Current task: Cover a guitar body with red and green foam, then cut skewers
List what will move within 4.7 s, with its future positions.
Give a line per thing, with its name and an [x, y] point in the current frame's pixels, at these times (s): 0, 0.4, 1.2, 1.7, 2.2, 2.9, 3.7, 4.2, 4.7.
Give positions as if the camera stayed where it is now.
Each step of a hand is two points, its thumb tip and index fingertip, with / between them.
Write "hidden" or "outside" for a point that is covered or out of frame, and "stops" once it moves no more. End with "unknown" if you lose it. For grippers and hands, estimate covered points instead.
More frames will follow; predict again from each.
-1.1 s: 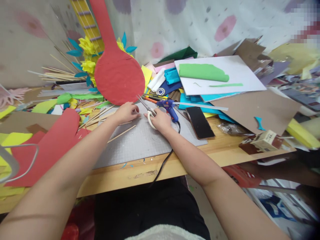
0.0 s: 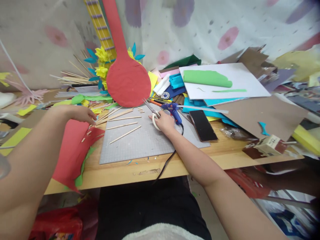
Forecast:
white-handled scissors: [154, 113] [152, 113] [155, 114] [154, 115] [154, 114] [156, 111] [156, 123] stops
wooden skewer: [119, 115] [119, 115] [119, 115] [123, 112] [120, 105] [127, 118] [119, 93] [120, 68] [121, 61]
wooden skewer: [125, 119] [125, 118] [124, 129] stops
left hand: [100, 120]/[95, 120] [131, 131]/[130, 115] [122, 113]/[121, 113] [122, 114]/[122, 115] [125, 99]/[126, 101] [134, 119]/[136, 119] [137, 101]/[138, 102] [136, 83]/[138, 85] [129, 77]/[130, 80]
right hand: [150, 115]/[157, 117] [153, 120]/[156, 117] [155, 118]/[159, 119] [155, 119]/[159, 119] [155, 118]/[158, 118] [156, 116]/[158, 116] [152, 105]/[148, 101] [142, 85]/[141, 85] [143, 78]/[142, 77]

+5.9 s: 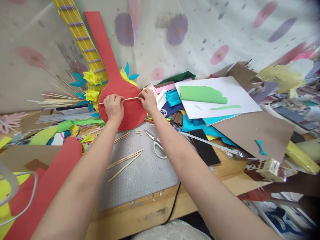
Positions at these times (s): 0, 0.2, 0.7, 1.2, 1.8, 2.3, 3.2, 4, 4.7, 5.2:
white-handled scissors: [155, 141] [155, 141] [155, 141] [155, 141] [154, 136] [148, 132] [143, 139] [144, 135] stops
wooden skewer: [120, 101] [120, 103] [120, 135] [124, 147] [123, 153] [120, 151] [122, 161] [126, 158] stops
left hand: [123, 100]/[124, 101] [122, 103]/[124, 104] [134, 132]/[131, 129] [139, 144]/[139, 144] [134, 143]/[135, 144] [129, 140]/[131, 139] [136, 146]/[138, 146] [140, 144]/[140, 144] [140, 144]/[140, 150] [139, 144]/[141, 146]
right hand: [141, 97]/[138, 98] [140, 101]/[137, 102] [137, 128]/[134, 129] [146, 141]/[144, 140] [158, 147]/[161, 143] [145, 145]/[150, 140] [141, 153]/[147, 150] [145, 148]/[148, 145] stops

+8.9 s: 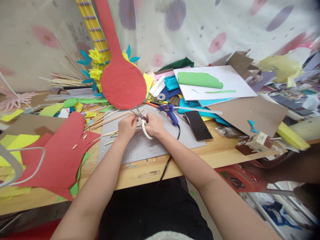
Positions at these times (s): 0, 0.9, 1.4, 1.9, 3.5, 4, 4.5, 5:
white-handled scissors: [142, 118] [147, 124] [142, 125] stops
wooden skewer: [123, 127] [120, 123] [121, 126] [122, 126] [117, 130] [115, 129] [111, 128] [121, 124]
left hand: [136, 117]/[137, 121] [131, 118]/[131, 119] [135, 120]/[131, 125] [137, 121]/[133, 127] [133, 128]/[127, 124] [127, 123]/[124, 121] [120, 121]/[120, 120] [132, 119]/[130, 118]
right hand: [143, 123]/[145, 121] [150, 127]/[150, 119] [137, 118]/[138, 121] [137, 118]/[140, 122] [154, 101]/[154, 100] [154, 100]/[153, 95] unknown

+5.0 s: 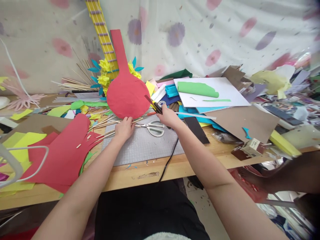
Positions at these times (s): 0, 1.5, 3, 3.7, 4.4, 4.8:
yellow and black utility knife: [155, 106] [150, 120] [147, 128] [146, 128] [149, 129] [145, 126]
wooden skewer: [124, 127] [126, 133] stops
left hand: [135, 122]/[133, 121] [132, 130]/[132, 130] [137, 126]/[137, 127] stops
right hand: [157, 115]/[160, 110] [148, 120]/[148, 118] [151, 132]/[146, 125] [150, 130]/[145, 123] [154, 133]/[147, 125] [150, 129]/[143, 122]

